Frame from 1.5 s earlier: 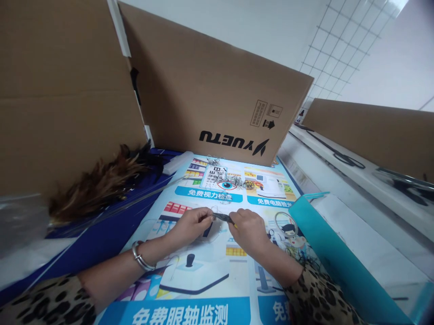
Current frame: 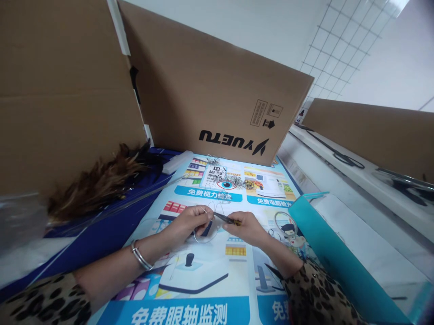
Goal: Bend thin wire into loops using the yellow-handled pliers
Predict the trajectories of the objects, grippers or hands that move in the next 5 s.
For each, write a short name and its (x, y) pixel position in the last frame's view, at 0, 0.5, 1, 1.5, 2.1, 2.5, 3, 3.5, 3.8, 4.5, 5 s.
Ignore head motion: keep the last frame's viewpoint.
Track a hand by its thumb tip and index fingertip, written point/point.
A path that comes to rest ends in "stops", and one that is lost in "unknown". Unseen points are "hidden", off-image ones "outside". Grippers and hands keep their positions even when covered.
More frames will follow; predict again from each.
thin looped metal wire: (207, 225) (206, 228) (209, 224) (209, 223) (205, 230) (203, 232) (203, 232) (207, 227) (208, 227) (210, 224) (210, 223)
left hand: (214, 214)/(213, 221) (214, 216)/(212, 223) (214, 216)/(212, 222) (213, 212)/(212, 218) (213, 219)/(211, 225) (214, 223)/(209, 229) (214, 223)/(208, 229) (214, 218)/(213, 222) (215, 217)/(214, 222) (215, 214)/(212, 220) (213, 213)/(212, 220)
right hand: (225, 225)/(228, 230) (232, 222)/(231, 219) (229, 223)/(231, 226) (227, 225)/(230, 227) (230, 223)/(229, 222) (228, 225)/(228, 226) (228, 227)/(228, 227) (228, 224)/(232, 229) stops

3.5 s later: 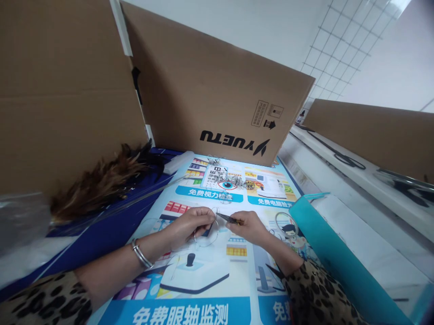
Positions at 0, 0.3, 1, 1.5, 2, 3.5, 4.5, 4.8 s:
thin looped metal wire: (208, 227) (209, 227) (211, 224) (211, 223) (212, 222) (213, 215) stops
left hand: (215, 218)/(214, 223) (216, 217)/(215, 222) (216, 215)/(213, 220) (214, 213)/(213, 220) (216, 213)/(214, 221) (211, 211)/(211, 215) stops

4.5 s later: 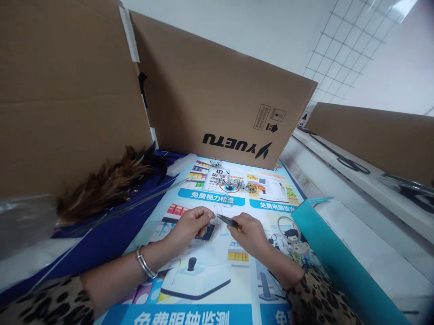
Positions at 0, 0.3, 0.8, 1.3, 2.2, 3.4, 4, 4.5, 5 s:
thin looped metal wire: (214, 218) (214, 219) (215, 220) (215, 223) (215, 223) (205, 238) (211, 228) stops
left hand: (213, 215)/(212, 220) (213, 214)/(213, 220) (216, 217)/(218, 220) (217, 219)/(219, 222) (217, 217)/(217, 221) (215, 225)/(216, 229) (217, 222)/(217, 225) stops
right hand: (232, 226)/(235, 231) (231, 227)/(233, 228) (233, 226)/(235, 226) (234, 227)/(236, 226) (228, 230)/(234, 234) (234, 231)/(237, 231) (228, 233)/(235, 239) (226, 233)/(234, 240) (228, 233)/(233, 236)

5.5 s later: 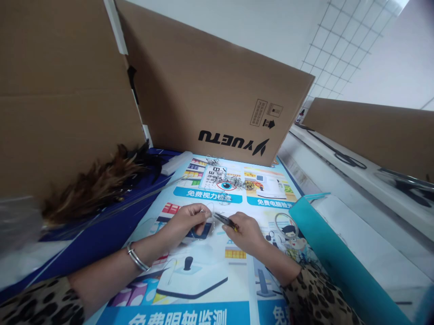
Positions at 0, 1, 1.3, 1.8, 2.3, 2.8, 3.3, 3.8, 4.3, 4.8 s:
yellow-handled pliers: (228, 222) (230, 223) (232, 225) (231, 229) (230, 229) (229, 229) (227, 229) (227, 231) stops
thin looped metal wire: (209, 221) (213, 216) (213, 222) (209, 228) (209, 229) (207, 230) (204, 233) (202, 237) stops
left hand: (211, 213)/(210, 218) (211, 213)/(213, 210) (213, 218)/(214, 214) (213, 224)/(209, 223) (213, 223)/(215, 223) (212, 221)/(212, 222) (211, 222)/(209, 224) (210, 224)/(208, 227) (211, 225)/(207, 228) (211, 228)/(208, 229)
right hand: (226, 226)/(233, 230) (230, 230)/(239, 235) (231, 232)/(239, 237) (229, 237)/(238, 241) (229, 237)/(236, 242) (228, 239)/(234, 242) (227, 238)/(234, 242) (226, 240)/(233, 243) (226, 240)/(232, 243) (229, 244)/(235, 245)

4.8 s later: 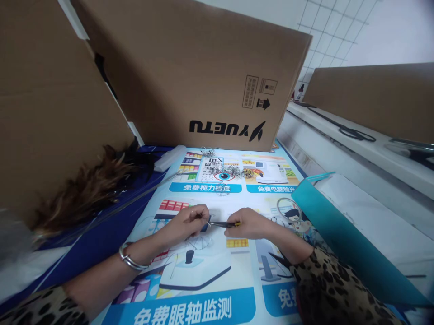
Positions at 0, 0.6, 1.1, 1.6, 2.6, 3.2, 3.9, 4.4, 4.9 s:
yellow-handled pliers: (227, 225) (227, 215) (226, 219) (225, 218) (225, 217) (225, 216) (225, 215) (225, 215) (225, 220)
thin looped metal wire: (199, 234) (197, 232) (199, 229) (201, 228) (202, 227) (201, 225) (202, 223) (201, 224) (200, 227)
right hand: (228, 234)/(236, 235) (226, 222)/(231, 221) (224, 225)/(232, 229) (223, 225)/(234, 230) (221, 223)/(234, 228) (221, 223)/(232, 227) (221, 221)/(231, 227) (222, 221)/(231, 226) (224, 227)/(233, 231)

